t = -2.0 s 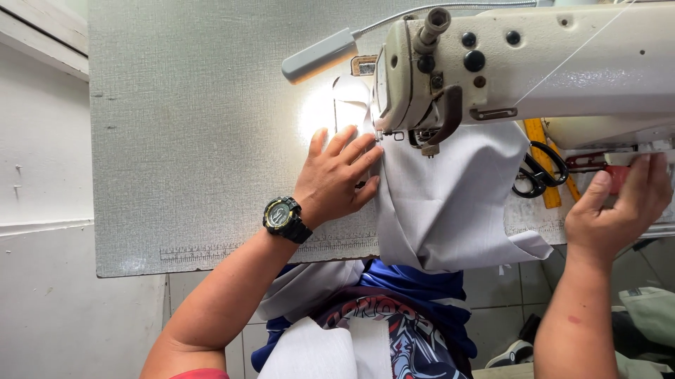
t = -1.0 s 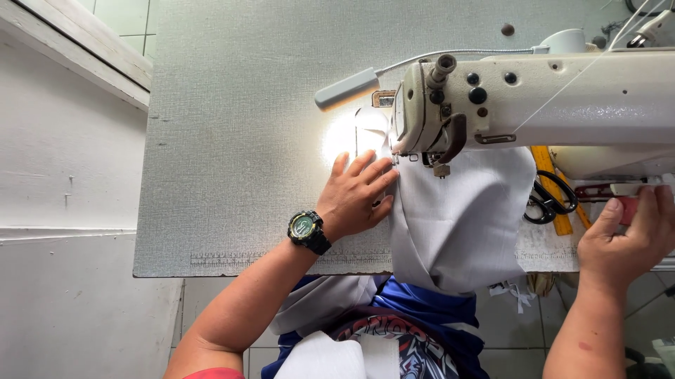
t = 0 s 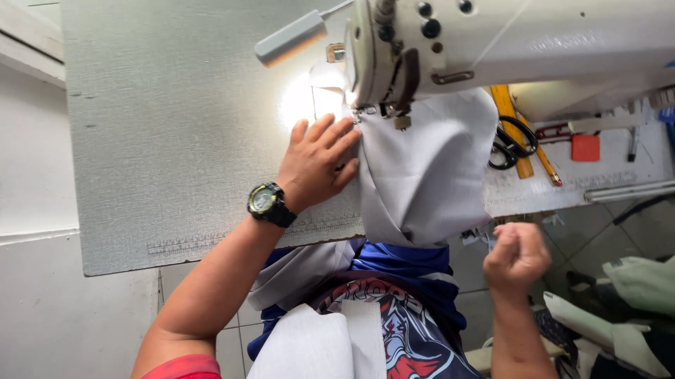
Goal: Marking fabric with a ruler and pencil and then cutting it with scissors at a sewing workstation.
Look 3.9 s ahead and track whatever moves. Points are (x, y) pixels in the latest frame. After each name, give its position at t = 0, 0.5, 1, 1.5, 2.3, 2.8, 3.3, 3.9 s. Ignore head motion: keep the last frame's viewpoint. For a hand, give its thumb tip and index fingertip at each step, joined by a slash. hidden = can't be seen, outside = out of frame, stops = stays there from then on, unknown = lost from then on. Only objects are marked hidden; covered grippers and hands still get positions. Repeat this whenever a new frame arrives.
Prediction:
light grey fabric panel: (422, 168) (428, 169) (442, 177) (451, 184) (452, 192) (448, 187) (430, 188) (426, 183)
left hand: (356, 162)/(359, 133) (376, 247)/(387, 238) (373, 265)/(372, 261) (378, 211)/(393, 200) (392, 211)/(402, 212) (403, 243)/(416, 224) (379, 265)/(398, 259) (380, 268)/(388, 264)
right hand: (515, 224)/(502, 232) (484, 241)/(479, 234) (452, 257)/(454, 253) (431, 271)/(432, 269) (431, 281)/(444, 272) (425, 284)/(427, 287) (402, 297)/(401, 306) (387, 283)/(385, 295)

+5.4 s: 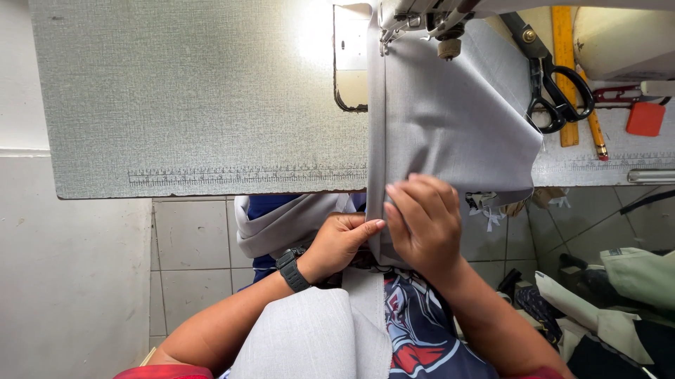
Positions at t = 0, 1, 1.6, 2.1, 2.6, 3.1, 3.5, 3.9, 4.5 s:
light grey fabric panel: (443, 132) (449, 134) (456, 127) (450, 130) (452, 122) (451, 121) (467, 119) (472, 124) (454, 137)
left hand: (374, 227)/(379, 233) (372, 223)/(350, 237) (377, 157)/(378, 119) (382, 173)/(385, 127) (380, 161)/(387, 115) (372, 162)/(385, 123) (372, 122)/(389, 80) (375, 119)/(391, 76) (383, 193)/(402, 160)
right hand: (388, 205)/(389, 191) (381, 199)/(384, 186) (379, 200)/(382, 187) (377, 198)/(380, 186) (379, 179)/(380, 168) (378, 174)/(379, 161) (377, 134)/(379, 121) (379, 135)/(380, 118) (553, 198)/(562, 196)

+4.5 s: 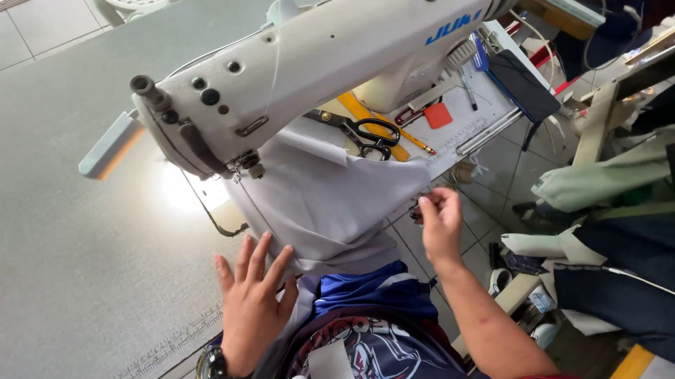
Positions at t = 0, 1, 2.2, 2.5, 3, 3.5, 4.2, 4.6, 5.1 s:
light grey fabric panel: (322, 205) (338, 188) (332, 194) (337, 196) (341, 194) (336, 197) (331, 201) (331, 201) (336, 199)
left hand: (293, 282)/(290, 249) (324, 327)/(323, 311) (292, 304)/(293, 295) (289, 250)/(294, 249) (283, 252)/(294, 252) (285, 306)/(291, 294) (308, 300)/(313, 296) (308, 298)/(311, 312) (314, 299)/(323, 303)
right hand: (422, 200)/(428, 194) (358, 270)/(356, 264) (349, 306)/(348, 284) (350, 307)/(356, 281) (339, 295)/(341, 288) (337, 310)/(340, 317) (324, 314)/(328, 327) (323, 317)/(322, 327) (318, 313)/(321, 329)

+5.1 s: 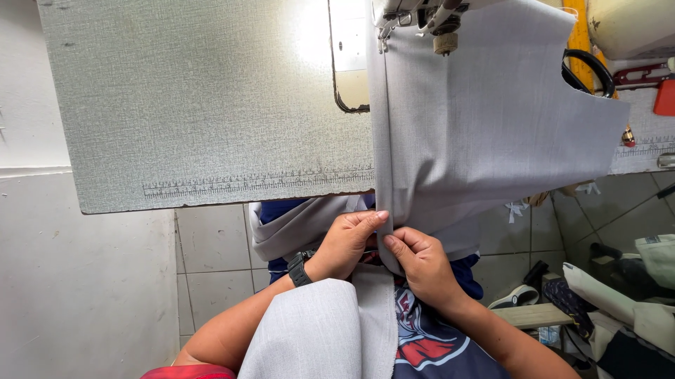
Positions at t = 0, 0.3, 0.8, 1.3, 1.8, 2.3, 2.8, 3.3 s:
light grey fabric panel: (475, 132) (475, 133) (472, 130) (470, 128) (472, 130) (469, 124) (471, 115) (480, 112)
left hand: (383, 218)/(389, 226) (390, 217)/(371, 238) (389, 221)/(369, 243) (383, 224)/(390, 227) (385, 221)/(392, 228) (376, 204)/(385, 183) (367, 187)/(382, 171) (363, 136)/(379, 122)
right hand: (387, 234)/(381, 249) (387, 240)/(383, 252) (385, 244)/(383, 256) (381, 240)/(383, 247) (395, 193)/(383, 181) (390, 189)/(382, 188) (393, 183)/(381, 177) (389, 132)/(379, 127)

